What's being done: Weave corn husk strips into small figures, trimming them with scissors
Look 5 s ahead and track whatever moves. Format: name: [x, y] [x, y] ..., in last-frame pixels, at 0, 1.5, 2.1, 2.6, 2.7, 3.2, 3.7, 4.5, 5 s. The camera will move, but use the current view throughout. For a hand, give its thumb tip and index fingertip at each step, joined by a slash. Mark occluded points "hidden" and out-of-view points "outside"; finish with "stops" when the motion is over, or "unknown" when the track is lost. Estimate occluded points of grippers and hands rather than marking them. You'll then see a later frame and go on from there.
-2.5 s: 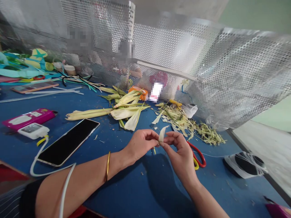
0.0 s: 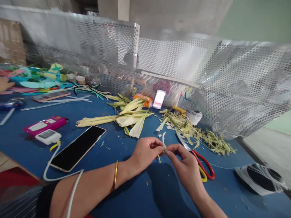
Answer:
right hand: [166, 149]/[167, 153] [170, 148]/[173, 146] [168, 150]/[166, 154] [167, 149]/[168, 147] [166, 149]/[167, 150] [167, 149]/[170, 151] [169, 150]/[167, 153] stops

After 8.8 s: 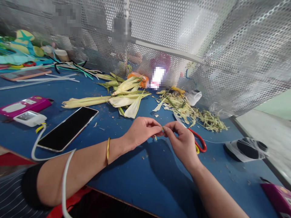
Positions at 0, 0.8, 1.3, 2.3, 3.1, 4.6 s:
small folded corn husk strip: [162, 130] [161, 131] [159, 130] [160, 120] [159, 123] [161, 126]
thin white thread: [212, 142] [212, 142] [213, 142] [221, 142] [219, 141] [216, 142]
left hand: [163, 129]/[164, 131] [161, 128]/[162, 132] [160, 128]/[161, 131] [159, 124]/[159, 124] [160, 118]/[161, 123] [160, 128]/[162, 129]
right hand: [165, 127]/[164, 132] [163, 130]/[161, 129] [162, 130]/[161, 130] [176, 119]/[176, 122] [166, 128]/[166, 132] [166, 127]/[168, 129]

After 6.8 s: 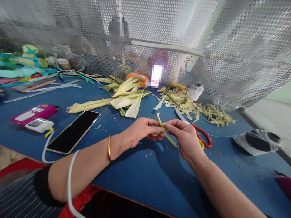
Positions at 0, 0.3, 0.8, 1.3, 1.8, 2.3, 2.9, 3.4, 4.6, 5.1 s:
left hand: [166, 129]/[165, 130] [165, 127]/[165, 129] [164, 129]/[165, 132] [165, 132]/[167, 133] [162, 125]/[162, 128] [162, 132]/[165, 135] [166, 130]/[167, 133] [169, 130]/[166, 126] [170, 129]/[163, 127] [165, 128]/[160, 127]
right hand: [165, 123]/[166, 126] [176, 119]/[176, 121] [164, 127]/[164, 130] [164, 128]/[165, 129] [168, 128]/[164, 130] [165, 128]/[164, 131] [167, 125]/[168, 127] [166, 123]/[168, 126] [166, 124]/[169, 127] [164, 126]/[165, 122]

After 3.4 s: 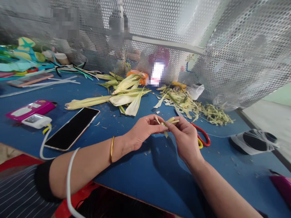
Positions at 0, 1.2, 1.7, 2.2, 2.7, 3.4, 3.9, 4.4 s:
small folded corn husk strip: [165, 125] [165, 126] [162, 126] [162, 130] [159, 133] [159, 128] stops
left hand: [169, 128]/[165, 124] [169, 127]/[162, 126] [164, 126]/[159, 125] [166, 128]/[161, 126] [167, 132]/[161, 129] [166, 126]/[163, 128] [164, 126]/[161, 126] [165, 131]/[162, 127]
right hand: [166, 122]/[168, 124] [166, 122]/[168, 126] [163, 124]/[164, 121] [165, 128]/[162, 126] [163, 129]/[163, 133] [167, 126]/[164, 129] [166, 126]/[164, 130] [166, 127]/[166, 131]

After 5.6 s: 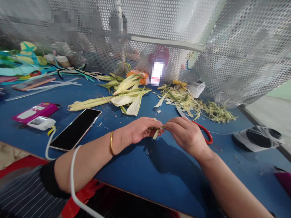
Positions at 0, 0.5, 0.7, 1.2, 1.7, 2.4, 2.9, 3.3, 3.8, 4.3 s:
small folded corn husk strip: [159, 129] [165, 129] [165, 128] [159, 120] [159, 121] [161, 124] stops
red and yellow scissors: [202, 131] [202, 131] [202, 131] [202, 131] [190, 124] [258, 169] [247, 158] [244, 155] [231, 161] [230, 141]
thin white thread: [220, 134] [221, 134] [221, 133] [201, 129] stops
left hand: [166, 125]/[162, 127] [166, 131]/[166, 131] [164, 131]/[165, 132] [162, 121]/[160, 124] [164, 122]/[161, 124] [166, 124]/[163, 127] [168, 126]/[164, 129] stops
right hand: [168, 127]/[162, 130] [165, 128]/[169, 135] [166, 125]/[170, 132] [186, 120]/[184, 119] [199, 137]/[195, 124] [256, 166]/[259, 180] [247, 144]/[240, 159] [229, 141]/[230, 155] [218, 160]/[220, 160] [217, 140]/[219, 135]

